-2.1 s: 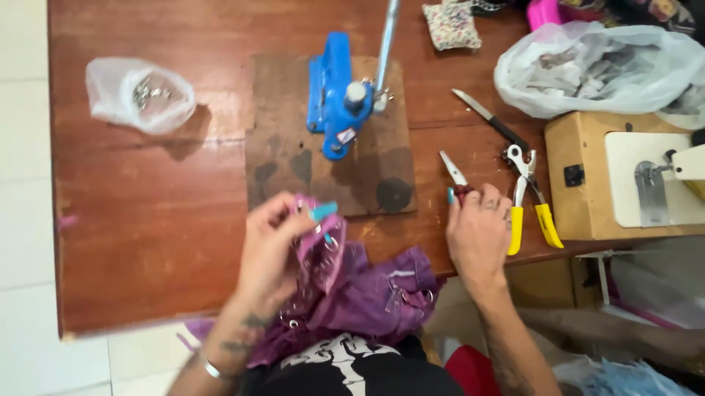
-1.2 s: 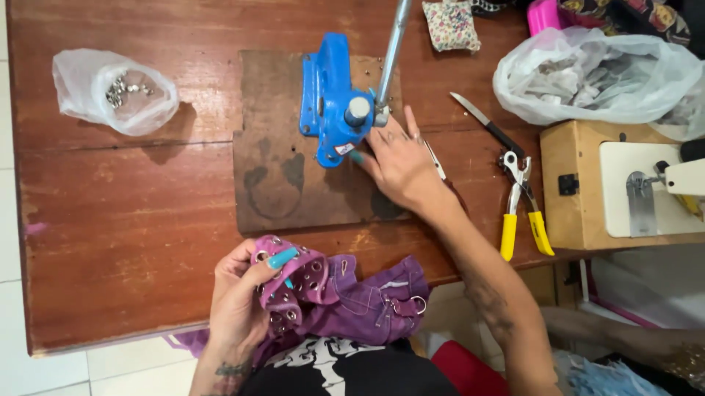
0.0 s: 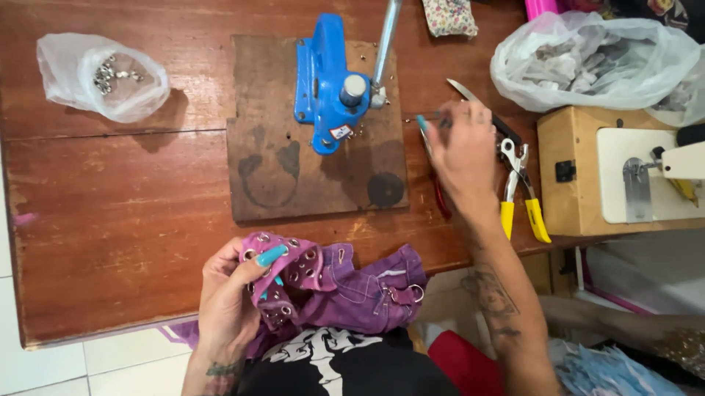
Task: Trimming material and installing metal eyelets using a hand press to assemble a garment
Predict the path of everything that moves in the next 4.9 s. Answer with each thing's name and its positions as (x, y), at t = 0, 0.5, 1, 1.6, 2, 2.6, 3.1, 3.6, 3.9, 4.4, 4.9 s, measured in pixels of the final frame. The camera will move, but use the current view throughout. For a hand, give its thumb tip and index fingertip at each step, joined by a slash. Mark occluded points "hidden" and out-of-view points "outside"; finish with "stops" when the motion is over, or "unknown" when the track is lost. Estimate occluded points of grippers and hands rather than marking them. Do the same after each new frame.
purple garment with eyelet straps: (319, 295) (320, 291) (321, 294) (319, 300) (315, 306) (313, 313) (315, 313) (312, 309) (319, 303) (327, 300) (329, 311)
left hand: (270, 259)/(261, 259) (266, 260)/(260, 254) (271, 261)/(263, 258) (278, 271)/(266, 272) (278, 276)/(263, 279) (276, 280)/(258, 290) (280, 280)/(263, 289) (278, 278)/(259, 291) (313, 259)/(298, 272) (336, 283)/(333, 284) (331, 289)/(319, 299)
right hand: (422, 123)/(442, 111) (429, 65)/(430, 50) (398, 75)/(397, 34) (387, 67)/(389, 50) (392, 49)/(398, 65) (372, 66)/(381, 67) (385, 34)/(396, 41) (367, 43)/(378, 39) (404, 129)/(401, 130) (337, 294)/(342, 284) (337, 298)/(336, 287)

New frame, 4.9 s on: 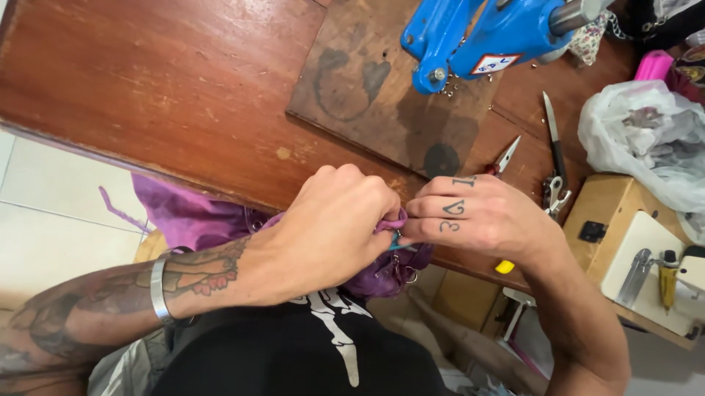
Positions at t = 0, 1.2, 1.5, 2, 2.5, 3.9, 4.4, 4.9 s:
purple garment with eyelet straps: (380, 251) (389, 249) (412, 228) (396, 219) (395, 224) (393, 221) (389, 220) (398, 223)
left hand: (383, 231)/(368, 234) (417, 239)/(408, 230) (418, 181)/(400, 183) (441, 56)/(430, 61) (449, 54)/(436, 53) (439, 44)/(437, 20) (431, 100)/(465, 51) (442, 82)/(468, 62)
right hand: (404, 241)/(408, 229) (457, 224)/(435, 230) (486, 201)/(460, 193) (488, 110)/(495, 107) (473, 97)/(490, 97) (474, 96)/(491, 97) (472, 93)/(481, 87) (475, 64)/(478, 72)

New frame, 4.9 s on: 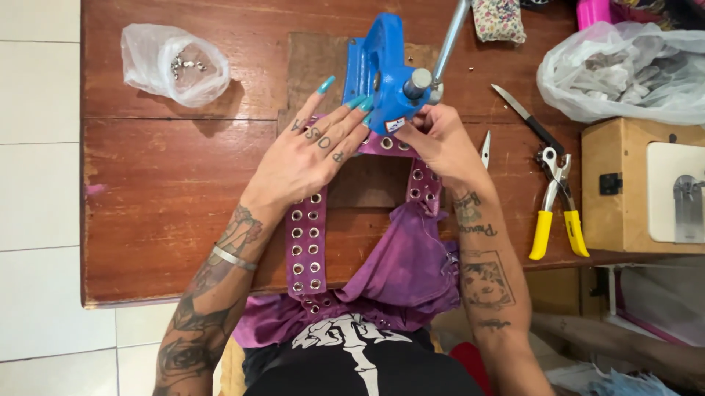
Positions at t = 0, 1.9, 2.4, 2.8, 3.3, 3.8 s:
purple garment with eyelet straps: (377, 270) (372, 282) (371, 274) (375, 275) (391, 266) (393, 285)
metal lever of the blue hand press: (455, 24) (491, 55) (447, 207) (452, 120) (459, 6) (459, 6)
left hand: (361, 147)/(372, 126) (372, 149)/(378, 122) (375, 145)/(377, 113) (377, 163)/(376, 102) (316, 124)/(335, 96) (357, 264)/(363, 210)
right hand: (383, 120)/(388, 125) (698, 14)/(679, 25) (467, 367)/(451, 333) unknown

